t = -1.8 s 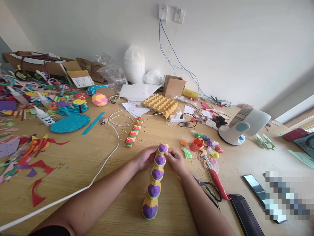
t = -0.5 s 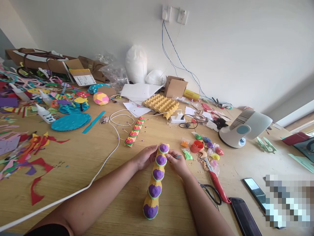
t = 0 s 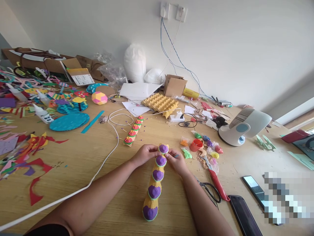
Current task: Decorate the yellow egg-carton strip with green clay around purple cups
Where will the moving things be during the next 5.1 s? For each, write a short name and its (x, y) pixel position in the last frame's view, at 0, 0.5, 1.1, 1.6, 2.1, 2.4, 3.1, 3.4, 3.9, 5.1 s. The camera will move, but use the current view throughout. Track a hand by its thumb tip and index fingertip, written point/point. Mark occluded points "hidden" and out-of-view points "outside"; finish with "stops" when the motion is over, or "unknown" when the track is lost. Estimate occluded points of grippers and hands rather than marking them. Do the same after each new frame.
yellow egg-carton strip with purple cups: (157, 178) (159, 177) (159, 177) (158, 178) (159, 178) (158, 178) (157, 174) stops
small blue sculpting tool: (176, 155) (175, 156) (177, 154) (177, 156) (177, 155) (176, 155) (176, 153) (173, 151) (166, 149) (167, 150)
left hand: (161, 153)/(163, 153) (162, 152)/(159, 156) (161, 151)/(164, 152) (161, 151)/(163, 153) (161, 153)/(162, 154) (162, 153)/(161, 155) (157, 145)/(160, 148) (157, 145)/(159, 146) (156, 144)/(158, 146) (158, 146)/(161, 147)
right hand: (165, 154)/(164, 155) (164, 153)/(163, 155) (165, 153)/(164, 154) (165, 154)/(164, 154) (165, 154)/(165, 154) (164, 154)/(165, 155) (170, 151)/(170, 149) (170, 149)/(170, 151) (168, 151)/(168, 153) (168, 151)/(169, 154)

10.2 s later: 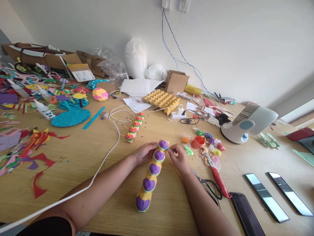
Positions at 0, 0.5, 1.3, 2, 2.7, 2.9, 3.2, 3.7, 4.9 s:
yellow egg-carton strip with purple cups: (154, 171) (153, 172) (155, 173) (154, 174) (161, 175) (163, 175) (163, 177) (161, 177) (159, 175)
small blue sculpting tool: (168, 149) (173, 150) (173, 151) (174, 152) (178, 152) (179, 151) (179, 152) hidden hidden
left hand: (160, 144)/(164, 144) (160, 144)/(165, 144) (160, 145)/(164, 145) (160, 145)/(165, 145) (161, 146)/(166, 146) (162, 148)/(166, 146) (163, 149)/(165, 150) (162, 146)/(164, 150) (163, 148)/(164, 147)

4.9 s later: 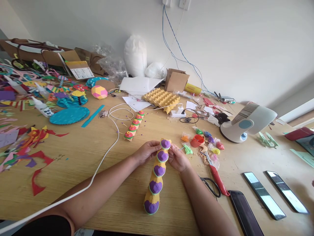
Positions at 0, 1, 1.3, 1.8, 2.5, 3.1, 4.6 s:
yellow egg-carton strip with purple cups: (158, 173) (159, 174) (159, 175) (158, 170) (158, 168) (159, 168) (161, 158)
left hand: (162, 147)/(164, 145) (161, 147)/(164, 145) (161, 146)/(163, 147) (159, 141)/(163, 141) stops
right hand: (171, 146)/(173, 152) (171, 147)/(170, 150) (171, 146)/(172, 152) (170, 146)/(169, 151) (167, 151)/(167, 155) (167, 150)/(169, 156) (170, 145)/(172, 152)

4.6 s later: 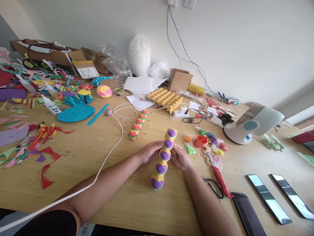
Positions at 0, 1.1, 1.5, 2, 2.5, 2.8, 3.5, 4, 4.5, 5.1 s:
yellow egg-carton strip with purple cups: (164, 157) (164, 156) (165, 156) (166, 157) (167, 158) (166, 157) (166, 156) (165, 157) (166, 156) (163, 149)
right hand: (174, 145)/(175, 152) (174, 145)/(174, 148) (173, 146)/(171, 147) (174, 145)/(173, 150) (175, 145)/(176, 151) (174, 146)/(173, 149) (169, 147)/(168, 147) (169, 148)/(169, 149) (170, 146)/(170, 145) (173, 148)/(175, 146)

